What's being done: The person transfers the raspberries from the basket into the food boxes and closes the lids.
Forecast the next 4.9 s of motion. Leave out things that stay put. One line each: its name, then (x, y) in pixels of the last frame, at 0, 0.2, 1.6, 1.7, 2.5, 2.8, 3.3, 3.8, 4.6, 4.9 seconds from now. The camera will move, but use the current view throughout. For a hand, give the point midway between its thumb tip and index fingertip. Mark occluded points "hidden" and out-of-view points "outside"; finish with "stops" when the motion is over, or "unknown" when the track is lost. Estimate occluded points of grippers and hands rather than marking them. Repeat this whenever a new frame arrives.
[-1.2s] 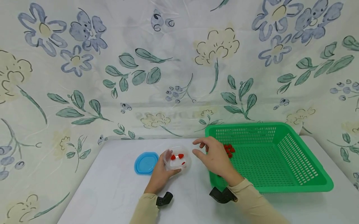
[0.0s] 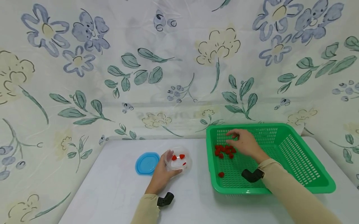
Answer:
red raspberry: hidden hidden (234, 148) (234, 148) (231, 147) (227, 144) (223, 143) (219, 143) (199, 153) (191, 156)
right hand: (216, 138) (218, 139) (224, 150) (224, 150) (221, 147) (217, 145) (214, 144) (209, 145) (191, 155) (183, 158)

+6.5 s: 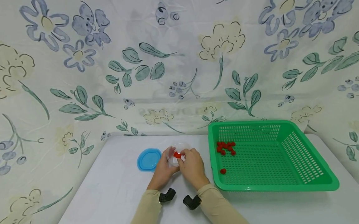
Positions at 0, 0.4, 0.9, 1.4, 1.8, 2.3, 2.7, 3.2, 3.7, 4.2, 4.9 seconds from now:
right hand: (171, 156) (171, 156) (170, 155) (167, 154) (170, 149) (178, 145) (189, 140) (203, 134) (213, 132) (220, 133) (222, 141)

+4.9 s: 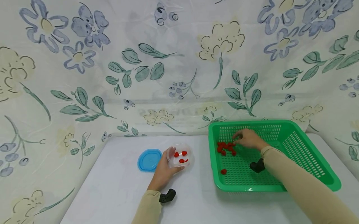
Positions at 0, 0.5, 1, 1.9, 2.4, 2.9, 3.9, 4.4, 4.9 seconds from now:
red raspberry: (234, 144) (234, 143) (234, 143) (232, 141) (229, 138) (223, 136) (195, 151) (183, 156) (178, 160)
right hand: (222, 141) (223, 143) (223, 144) (222, 140) (218, 137) (212, 138) (185, 151) (174, 156) (169, 159)

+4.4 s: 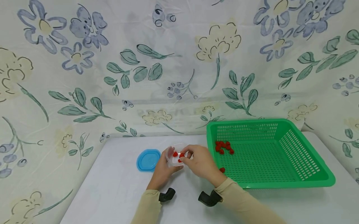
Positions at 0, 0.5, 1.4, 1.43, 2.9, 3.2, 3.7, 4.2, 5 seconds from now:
right hand: (173, 155) (168, 159) (171, 156) (171, 156) (178, 140) (188, 135) (203, 131) (211, 133) (218, 136)

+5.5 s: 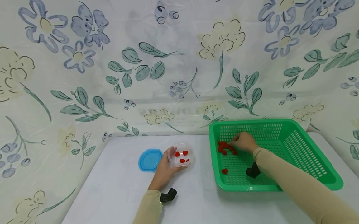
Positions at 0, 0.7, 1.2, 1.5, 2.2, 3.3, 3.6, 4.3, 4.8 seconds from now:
red raspberry: (231, 144) (231, 144) (229, 141) (226, 137) (222, 133) (200, 150) (192, 151) (181, 156) (181, 157)
right hand: (221, 144) (221, 144) (219, 141) (216, 137) (213, 134) (191, 150) (184, 152) (173, 156) (173, 156)

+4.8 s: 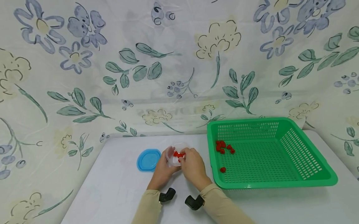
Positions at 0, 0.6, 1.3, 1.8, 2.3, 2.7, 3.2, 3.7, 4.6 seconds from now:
red raspberry: (179, 156) (180, 156) (176, 162) stops
right hand: (171, 156) (172, 156) (168, 154) (170, 150) (181, 144) (192, 141) (207, 136) (216, 135) (222, 143)

